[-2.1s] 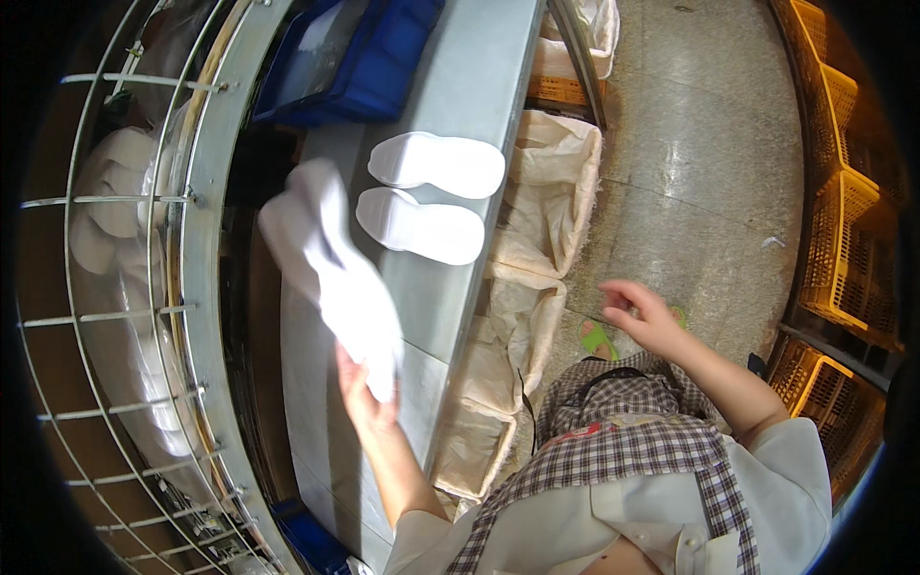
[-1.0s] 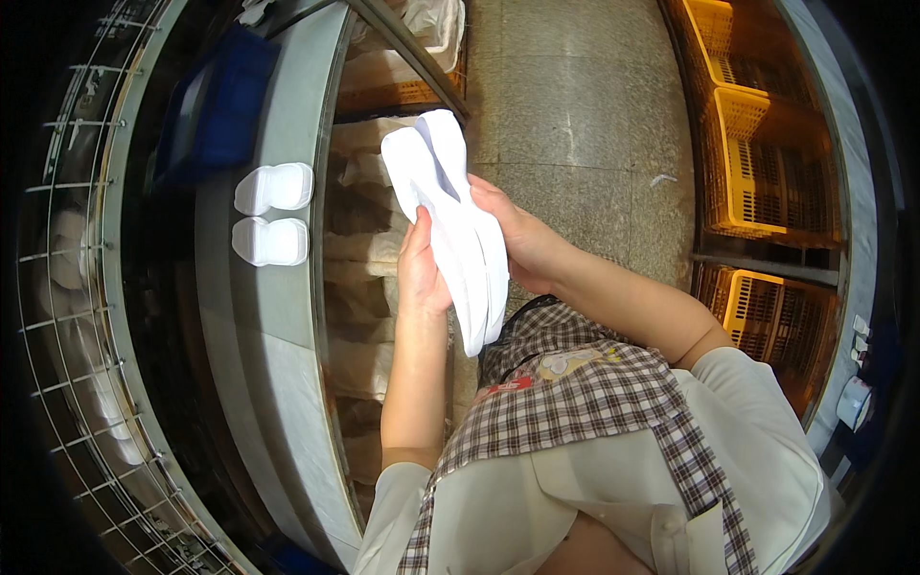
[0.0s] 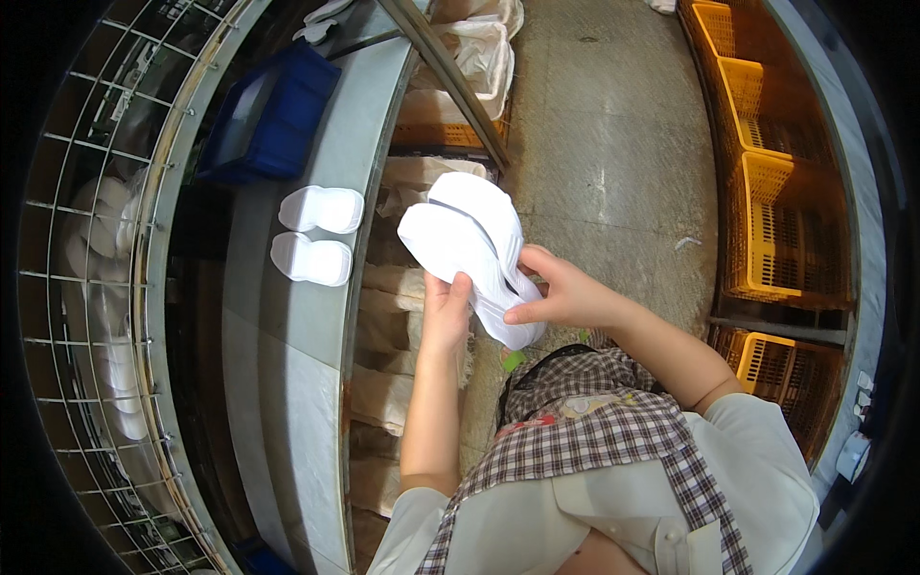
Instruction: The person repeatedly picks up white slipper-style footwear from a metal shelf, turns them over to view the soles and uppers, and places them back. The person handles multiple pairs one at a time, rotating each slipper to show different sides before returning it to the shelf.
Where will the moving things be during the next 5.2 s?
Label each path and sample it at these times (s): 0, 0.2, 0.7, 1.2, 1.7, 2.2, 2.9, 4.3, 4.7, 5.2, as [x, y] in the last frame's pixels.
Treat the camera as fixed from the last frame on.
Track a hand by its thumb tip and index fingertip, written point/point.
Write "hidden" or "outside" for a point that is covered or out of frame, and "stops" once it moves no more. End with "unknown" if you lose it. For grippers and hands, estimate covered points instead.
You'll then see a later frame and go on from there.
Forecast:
white shoe sole: [456, 262] [454, 260] [466, 279] [427, 236] [446, 293] [394, 310] [328, 332] [308, 259] stops
white shoe sole: [492, 230] [491, 230] [498, 255] [448, 209] [411, 201] [385, 251] [368, 216] [321, 210] stops
left hand: [462, 276]/[443, 239] [464, 275]/[443, 240] [466, 266]/[481, 241] [431, 248]/[416, 212] [415, 240]/[424, 210] [363, 266]/[390, 219] [299, 352]/[310, 311] [378, 230]/[352, 206] [517, 202]/[518, 171] [507, 30]/[492, 21]
right hand: [510, 319]/[498, 264] [509, 321]/[497, 266] [522, 260]/[485, 241] [503, 286]/[471, 239] [479, 331]/[456, 258] [470, 377]/[415, 289] [427, 235]/[370, 244] [478, 272]/[476, 266] [587, 178]/[586, 177] [574, 63]/[574, 65]

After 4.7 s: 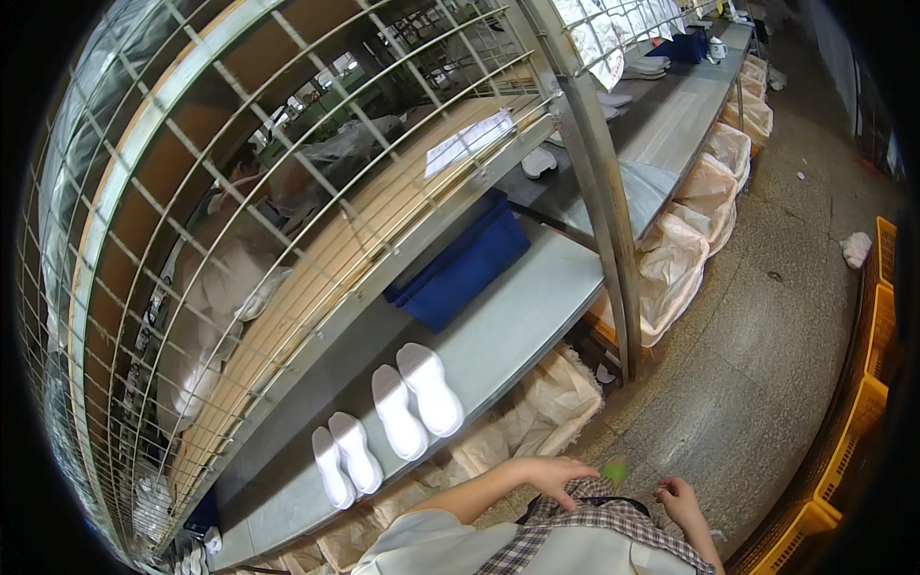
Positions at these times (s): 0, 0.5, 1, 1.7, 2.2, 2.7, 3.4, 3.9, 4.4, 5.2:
white sole with black tread: [539, 162] [539, 162] [539, 162] [511, 178] [538, 141] [581, 123] [780, 159] [774, 204] [775, 180] [769, 156]
white sole with black tread: [563, 134] [563, 134] [563, 134] [563, 134] [563, 134] [579, 110] [801, 158] [790, 205] [793, 176] [786, 150]
left hand: [569, 509]/[598, 475] [701, 300]/[694, 275] [595, 150]/[575, 151] [501, 191]/[505, 198] [545, 148]/[538, 159] [585, 126]/[590, 126] [788, 160]/[766, 160] [772, 201]/[778, 202] [778, 169]/[773, 169] [777, 149]/[766, 145]
right hand: [654, 493]/[658, 486] [732, 379]/[732, 375] [762, 307]/[759, 306] [758, 281]/[758, 283] [758, 282]/[756, 282] [752, 271]/[750, 271] [808, 150]/[784, 156] [800, 178]/[781, 189] [800, 160]/[781, 167] [800, 159]/[786, 159]

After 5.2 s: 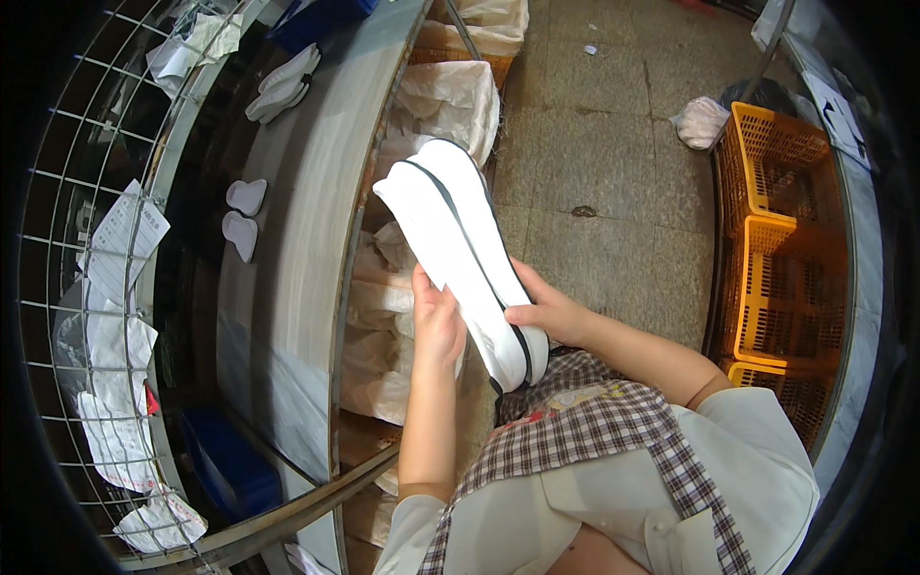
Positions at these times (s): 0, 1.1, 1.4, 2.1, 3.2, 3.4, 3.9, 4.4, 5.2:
white sole with black tread: [448, 273] [455, 288] [440, 285] [388, 302] [309, 349] [286, 404] [270, 412] [232, 389] [294, 114]
white sole with black tread: [486, 247] [494, 272] [476, 262] [423, 279] [273, 343] [265, 334] [287, 361] [287, 359] hidden
lavender-white shoe sole: [240, 234] [240, 234] [240, 234] [240, 234] [240, 234] [240, 234] [240, 234] [240, 234] [220, 219]
left hand: [454, 278]/[438, 253] [454, 281]/[462, 260] [452, 290]/[451, 263] [460, 284]/[478, 268] [306, 351]/[310, 331] [282, 399]/[280, 382] [308, 420]/[295, 414] [270, 380]/[249, 378] [232, 249]/[238, 247]
right hand: [506, 313]/[493, 258] [525, 278]/[498, 268] [519, 284]/[504, 283] [470, 352]/[443, 310] [326, 386]/[316, 332] [323, 312]/[311, 317] [319, 363]/[331, 344] [318, 371]/[328, 343] [506, 190]/[509, 189]

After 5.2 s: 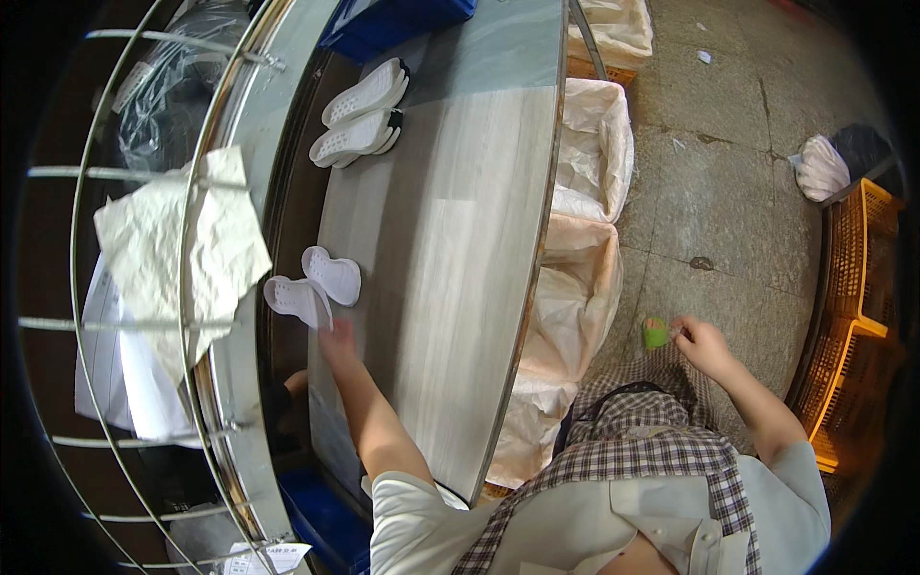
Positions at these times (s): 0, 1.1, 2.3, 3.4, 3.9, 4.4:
lavender-white shoe sole: [299, 300] [639, 85] [665, 109] [685, 92] [759, 89] [782, 89]
lavender-white shoe sole: [332, 275] [620, 83] [630, 86] [658, 70] [679, 46] [705, 50]
left hand: [319, 329]/[325, 323] [665, 175]/[606, 138] [631, 114]/[606, 103] [681, 121]/[628, 102] [703, 147]/[674, 90] [725, 146]/[713, 81]
right hand: [677, 337]/[677, 327] [701, 91]/[633, 87] [704, 88]/[664, 92] [739, 127]/[688, 89] [761, 21]/outside [759, 21]/outside

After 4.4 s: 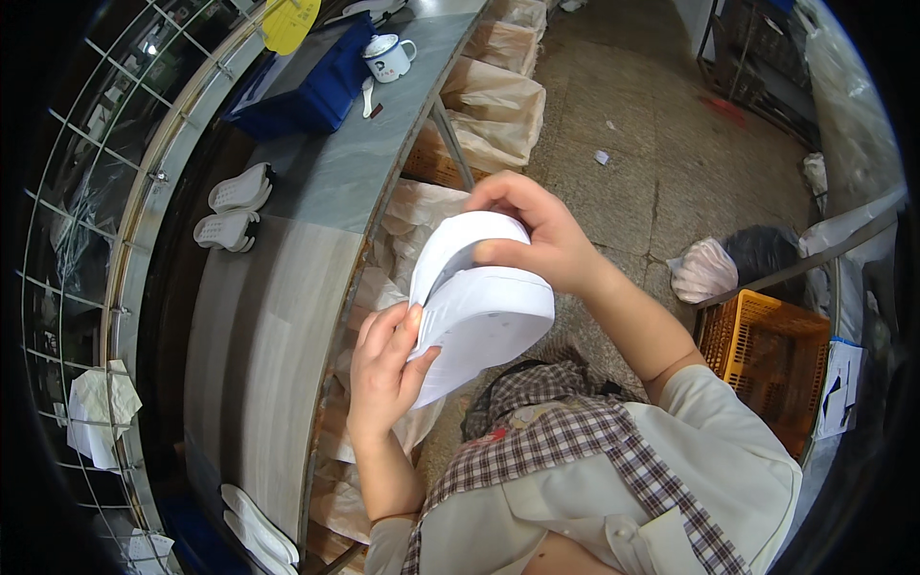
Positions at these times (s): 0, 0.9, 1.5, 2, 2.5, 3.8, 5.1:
lavender-white shoe sole: [477, 325] [432, 331] [362, 245] [326, 253] [307, 260] [299, 252] [329, 247]
lavender-white shoe sole: [463, 241] [476, 255] [418, 325] [400, 338] [400, 353] [391, 344] [416, 347]
left hand: [436, 349]/[418, 303] [399, 334]/[388, 291] [341, 290]/[350, 278] [296, 289]/[317, 296] [260, 328]/[304, 324] [267, 315]/[307, 310] [343, 294]/[346, 307]
right hand: [476, 249]/[462, 207] [456, 227]/[434, 225] [435, 281]/[418, 231] [422, 307]/[404, 251] [427, 384]/[392, 248] [424, 377]/[389, 239] [441, 292]/[406, 253]

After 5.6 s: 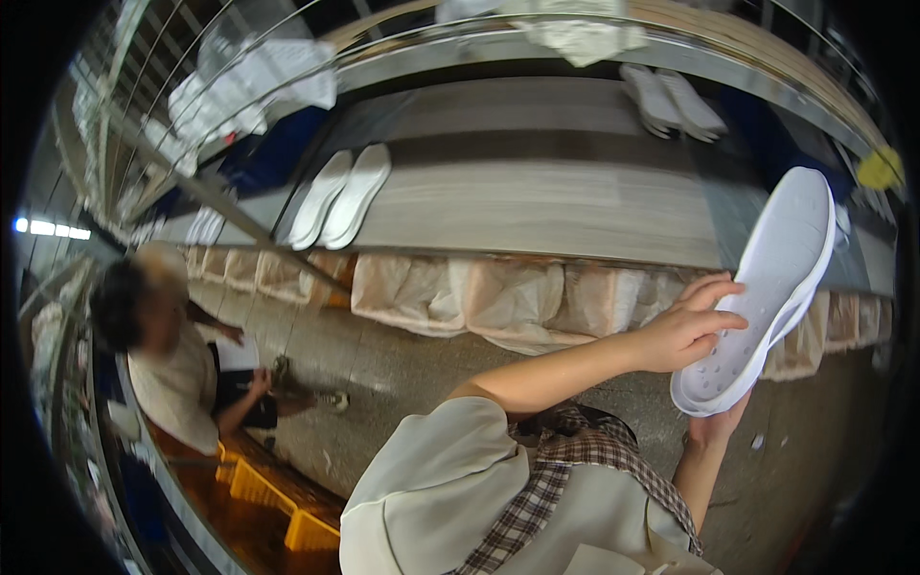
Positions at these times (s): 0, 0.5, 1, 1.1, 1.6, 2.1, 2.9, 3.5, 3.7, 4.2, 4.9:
lavender-white shoe sole: [758, 287] [534, 159] [521, 175] [523, 195] [458, 186] [473, 181] stops
lavender-white shoe sole: [795, 305] [584, 224] [569, 211] [567, 206] [523, 186] stops
left hand: [714, 340]/[732, 315] [548, 268]/[597, 244] [532, 247]/[573, 229] [531, 238]/[546, 220] [459, 194]/[446, 196] [508, 246]/[502, 216] [501, 436]/[497, 420] [492, 410]/[487, 409] [499, 408]/[489, 408] [527, 395]/[518, 386] [661, 180]/[655, 153]
right hand: [747, 365]/[736, 331] [601, 346]/[610, 280] [562, 326]/[591, 255] [549, 304]/[584, 238] [530, 219]/[535, 204] [588, 279]/[588, 263] [563, 491]/[558, 495] [548, 508]/[543, 513] [549, 504]/[543, 510] [552, 502]/[547, 506] [602, 491]/[597, 495]

